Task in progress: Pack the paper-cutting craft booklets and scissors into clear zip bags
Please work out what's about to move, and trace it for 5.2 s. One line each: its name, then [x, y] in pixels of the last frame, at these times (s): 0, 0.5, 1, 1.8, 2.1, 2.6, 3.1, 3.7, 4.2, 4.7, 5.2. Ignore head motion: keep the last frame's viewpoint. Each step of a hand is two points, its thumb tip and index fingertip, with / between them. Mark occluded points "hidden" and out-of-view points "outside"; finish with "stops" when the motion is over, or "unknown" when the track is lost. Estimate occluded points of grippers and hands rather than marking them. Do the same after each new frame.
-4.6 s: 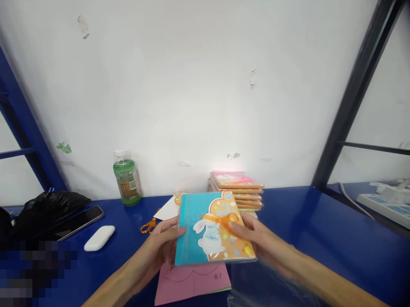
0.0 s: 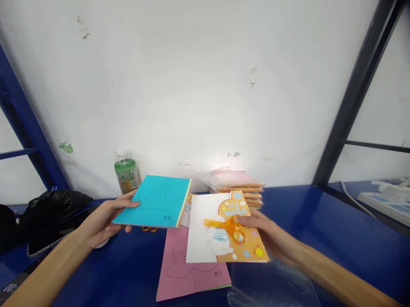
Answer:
stack of colored craft sheets: [156, 201] [164, 210] [164, 219] [167, 219] stops
teal crown-pattern sheet: [156, 201] [164, 210] [164, 219] [167, 219] stops
orange and white rabbit cover card: [225, 229] [234, 258] [236, 259] stops
small orange plastic scissors: [229, 228] [238, 251] stops
left hand: [143, 205]/[149, 190] [157, 212]/[157, 209] [154, 204]/[150, 214] [149, 205]/[151, 213] [150, 205]/[152, 213] [151, 205]/[149, 210] unknown
right hand: [234, 220]/[222, 218] [239, 241]/[265, 267] [235, 213]/[261, 245] [235, 216]/[249, 240] stops

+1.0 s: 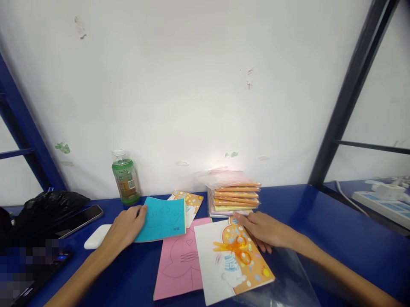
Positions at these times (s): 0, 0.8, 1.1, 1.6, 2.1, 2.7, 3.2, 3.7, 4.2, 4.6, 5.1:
right hand: [231, 213]/[257, 244] [231, 216]/[245, 239] stops

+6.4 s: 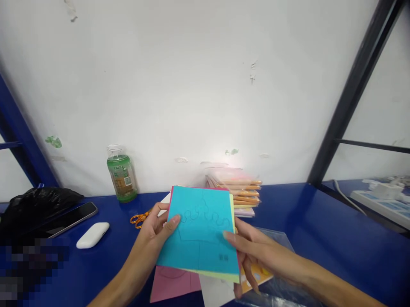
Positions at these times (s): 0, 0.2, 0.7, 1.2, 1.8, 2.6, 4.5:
stack of colored craft sheets: [199, 232] [201, 232] [207, 225] [210, 233] [199, 236] [199, 237] hidden
teal crown-pattern sheet: [199, 229] [191, 217] [153, 188] [188, 222] [167, 205] [151, 195] hidden
orange and white rabbit cover card: [229, 287] [229, 287] [229, 287] [229, 287] [229, 287] [229, 287] [229, 257]
left hand: [181, 211]/[176, 208] [177, 207]/[178, 205] [143, 192]/[147, 191] [171, 206]/[167, 201] [151, 197]/[146, 202] [137, 195]/[117, 183] unknown
right hand: [225, 230]/[208, 221] [224, 230]/[212, 223] [228, 226]/[215, 215] [225, 230]/[212, 222] [224, 231]/[213, 223] [224, 230]/[213, 225] [251, 246]/[257, 252]

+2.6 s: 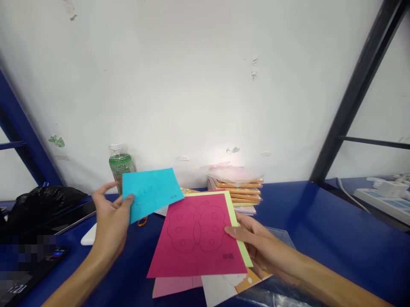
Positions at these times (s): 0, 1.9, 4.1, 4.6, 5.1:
stack of colored craft sheets: [200, 235] hidden outside outside outside
orange and white rabbit cover card: [231, 284] [230, 254] outside outside outside
right hand: [224, 228]/[214, 223] [251, 243]/[258, 250] outside outside/[222, 264] [304, 269]/[279, 240]

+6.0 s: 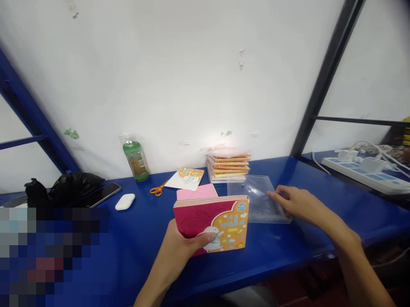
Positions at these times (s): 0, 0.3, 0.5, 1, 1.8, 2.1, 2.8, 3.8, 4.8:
stack of colored craft sheets: [211, 225] [209, 224] [204, 223] [211, 237] [187, 226] [187, 220] [184, 215] stops
orange and white rabbit cover card: [227, 229] [224, 227] [221, 224] [228, 240] [202, 225] [203, 216] [200, 210] [204, 211] [204, 210]
clear plastic bag: [258, 199] [259, 185] [257, 174] [264, 171] [254, 184] [248, 173] [244, 186] [234, 187] [224, 196]
left hand: [220, 229]/[213, 213] [216, 226]/[213, 212] [211, 221]/[204, 204] [217, 230]/[211, 214] [186, 218]/[179, 206] [189, 211]/[179, 195] [190, 209]/[177, 194] [194, 209]/[178, 192] [195, 211]/[173, 190]
right hand: [269, 192]/[279, 204] [275, 178]/[283, 192] [280, 173]/[287, 183] [287, 178]/[284, 194] [254, 198]/[253, 201] [247, 204]/[251, 218] [236, 228]/[245, 233] [269, 197]/[245, 178] [243, 200]/[233, 194]

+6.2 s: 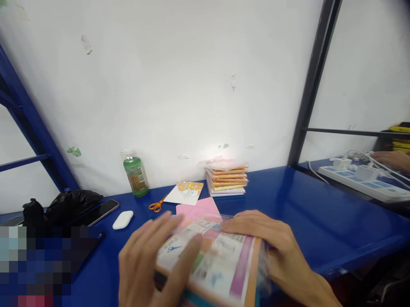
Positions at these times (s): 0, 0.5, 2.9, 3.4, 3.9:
stack of colored craft sheets: [208, 263] [214, 215] [215, 243] stops
orange and white rabbit cover card: [211, 260] [212, 233] [213, 256] stops
clear plastic bag: [215, 260] [220, 222] [216, 239] stops
left hand: [193, 257]/[187, 233] [201, 236]/[196, 217] [199, 235]/[195, 222] [199, 233]/[196, 225] [196, 232]/[195, 219]
right hand: [239, 240]/[226, 232] [235, 221]/[224, 211] unknown

